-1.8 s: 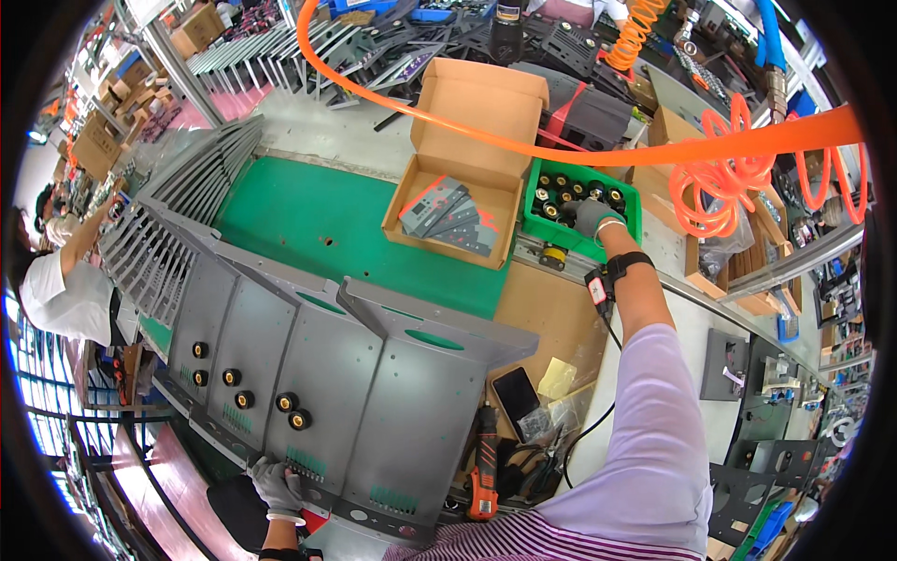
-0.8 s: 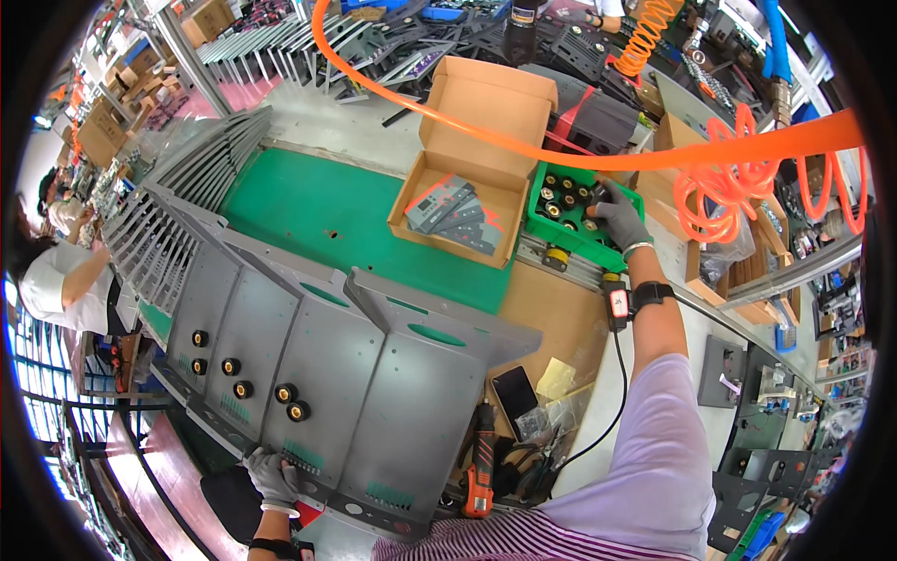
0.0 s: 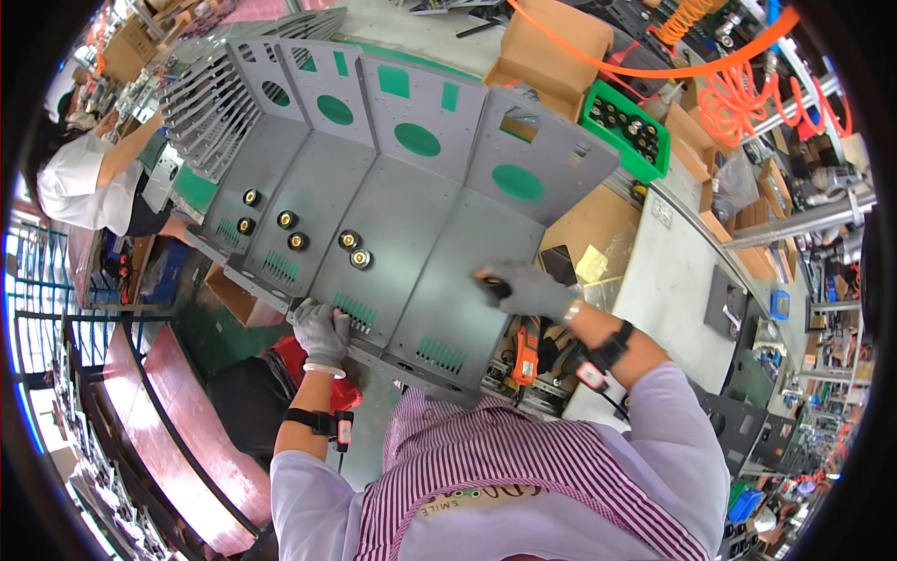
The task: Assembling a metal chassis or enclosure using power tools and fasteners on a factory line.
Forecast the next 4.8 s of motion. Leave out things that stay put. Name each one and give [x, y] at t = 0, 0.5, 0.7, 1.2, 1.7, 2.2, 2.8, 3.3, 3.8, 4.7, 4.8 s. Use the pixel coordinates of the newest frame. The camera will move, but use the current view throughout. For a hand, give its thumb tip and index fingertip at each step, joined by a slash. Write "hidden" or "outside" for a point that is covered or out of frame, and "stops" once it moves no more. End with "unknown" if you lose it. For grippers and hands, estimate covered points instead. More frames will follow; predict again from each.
black round foot with brass center: [488, 283] [470, 276] stops
black round foot with brass center: hidden [515, 281] [545, 260] [642, 149] hidden hidden hidden hidden hidden hidden hidden
black round foot with brass center: [245, 226] [245, 226] [245, 226] [245, 226] [245, 226] [245, 226] [217, 241] [198, 235] [200, 247] hidden hidden
left hand: [340, 314]/[334, 311] [342, 316]/[335, 312] [340, 316]/[333, 310] [340, 319]/[333, 314] [351, 318]/[344, 317] [257, 331]/[254, 320] [207, 249]/[207, 247] [184, 230]/[200, 220] [174, 233]/[189, 228] [208, 255]/[216, 252] [209, 255]/[217, 252]
right hand: [506, 304]/[484, 274] [511, 296]/[503, 262] [548, 269]/[540, 253] [635, 155]/[644, 147] [594, 240]/[587, 235] [266, 244]/[273, 229] [205, 251]/[201, 230] [186, 224]/[192, 215] [194, 230]/[195, 219] [213, 227]/[213, 230] [213, 228]/[212, 230]

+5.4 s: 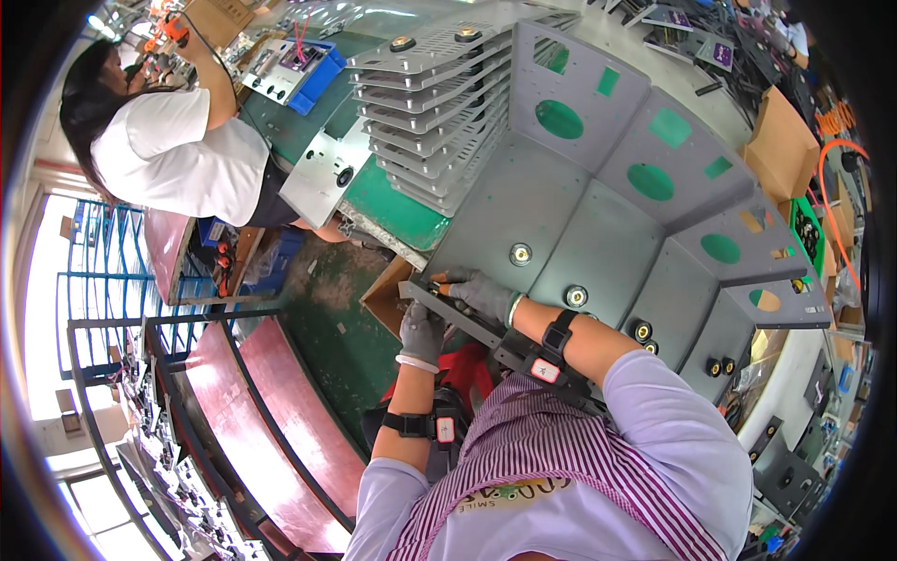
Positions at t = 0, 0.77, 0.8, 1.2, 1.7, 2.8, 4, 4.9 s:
black round foot with brass center: [520, 254] [520, 254] [520, 254] [520, 254] [520, 254] [519, 247] [470, 347] [475, 333]
left hand: [436, 304]/[438, 296] [437, 290]/[444, 286] [436, 290]/[444, 286] [434, 289]/[443, 286] [435, 291]/[441, 291] [434, 296]/[429, 291] [450, 343]/[476, 330] [475, 337]/[477, 325]
right hand: [444, 288]/[433, 279] [449, 282]/[443, 276] [450, 281]/[443, 275] [442, 275]/[449, 270] [436, 272]/[449, 274] [521, 263]/[520, 236] [485, 333]/[481, 317] [498, 303]/[489, 295]

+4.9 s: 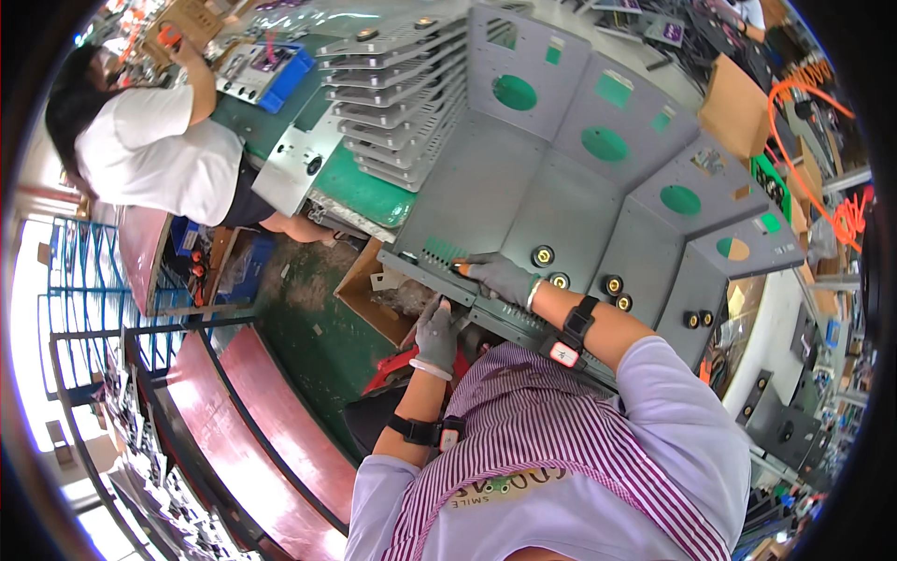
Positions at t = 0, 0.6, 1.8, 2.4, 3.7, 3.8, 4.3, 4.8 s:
silver hex nut: hidden hidden hidden hidden [455, 207] [454, 214] [468, 231] [468, 231]
left hand: [447, 305]/[449, 295] [430, 289]/[447, 288] [437, 288]/[449, 288] stops
right hand: [466, 269]/[458, 265] [453, 283]/[443, 272] [458, 277]/[449, 274] [452, 275]/[454, 274] [455, 229]/[452, 220] [461, 229]/[454, 222] [471, 267]/[464, 262] [465, 283]/[453, 277]

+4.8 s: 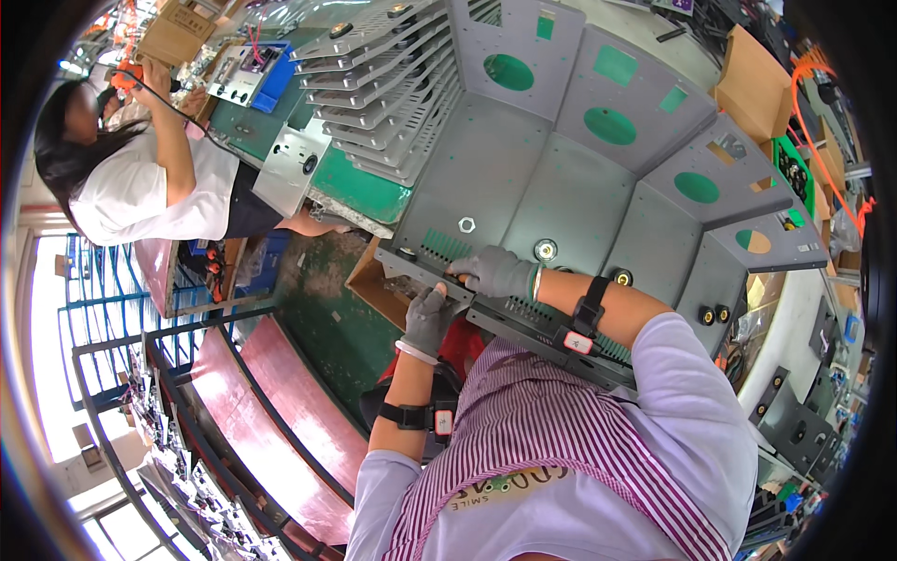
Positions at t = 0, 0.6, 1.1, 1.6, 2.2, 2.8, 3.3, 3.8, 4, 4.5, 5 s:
black round foot with brass center: hidden hidden hidden hidden hidden [546, 261] [499, 282] [502, 322] [504, 318] [509, 336] [511, 340]
silver hex nut: [467, 224] [464, 225] [455, 270] [454, 271] [451, 265] hidden hidden hidden hidden hidden hidden
left hand: [437, 285]/[452, 281] [440, 285]/[452, 281] [438, 285]/[454, 280] [441, 287]/[454, 276] [448, 283]/[456, 273] [448, 279]/[461, 273] [448, 306]/[451, 296] [495, 329]/[487, 322] [500, 324]/[509, 323] [484, 336]/[508, 324] [490, 334]/[510, 319]
right hand: [465, 280]/[453, 273] [470, 239]/[466, 227] [463, 274]/[452, 266] [453, 270]/[457, 269] [452, 256]/[476, 270] [534, 251]/[538, 228] [504, 302]/[499, 260] [510, 325]/[497, 298] [516, 320]/[516, 296] [539, 305]/[539, 283] [526, 349]/[510, 322]

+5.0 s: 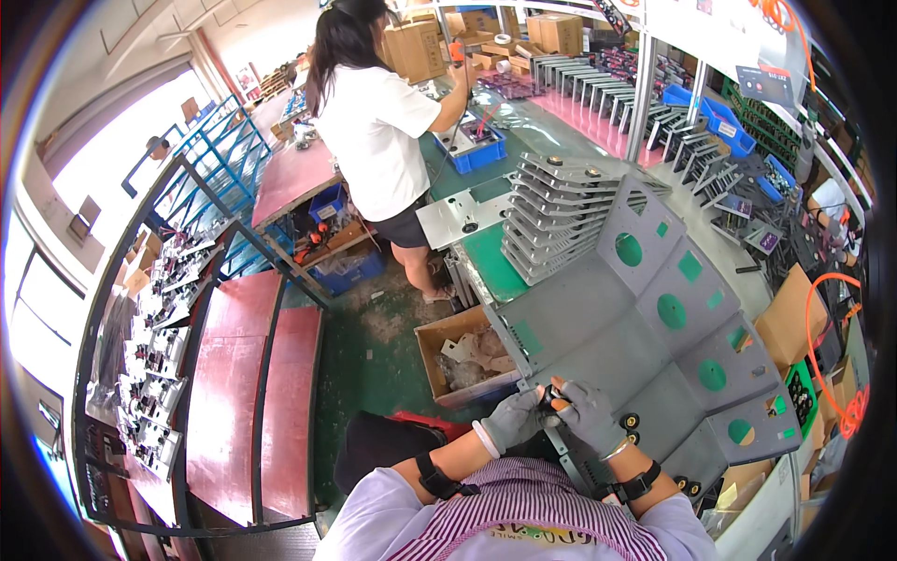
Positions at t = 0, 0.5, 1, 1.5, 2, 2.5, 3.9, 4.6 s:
black round foot with brass center: [549, 398] [516, 408] hidden hidden hidden [527, 396] stops
left hand: [537, 389]/[553, 389] [507, 405]/[517, 408] [513, 394]/[515, 395] [518, 400]/[518, 399] [521, 397]/[524, 398] stops
right hand: [559, 405]/[560, 381] [566, 386]/[558, 379] [542, 395]/[533, 383] [536, 395]/[530, 384] [538, 398]/[531, 386] [538, 397]/[529, 388] [536, 392]/[535, 393] [545, 381]/[546, 397]

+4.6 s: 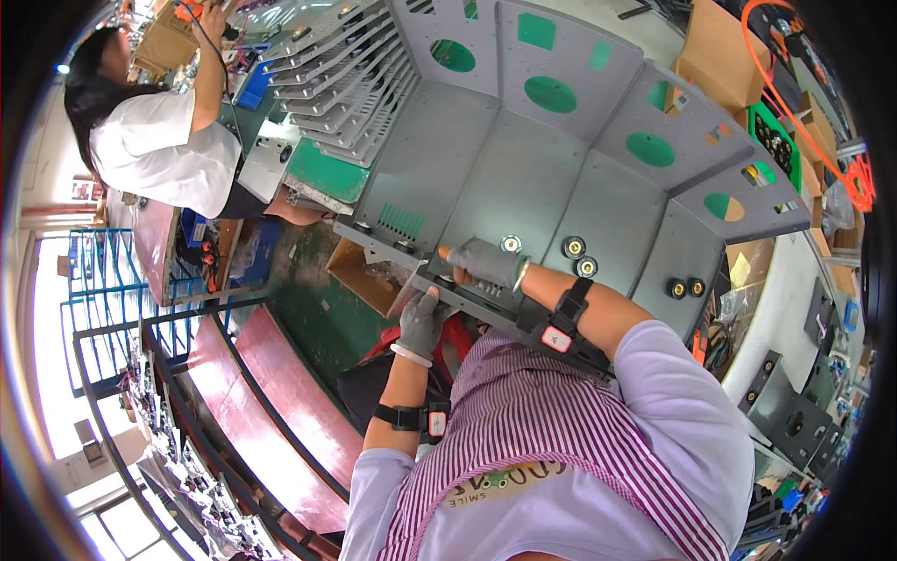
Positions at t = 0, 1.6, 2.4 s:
left hand: [430, 288]/[441, 283] [456, 311]/[481, 299] [455, 318]/[479, 301]
right hand: [446, 260]/[463, 270] [460, 321]/[469, 297] [475, 325]/[464, 304]

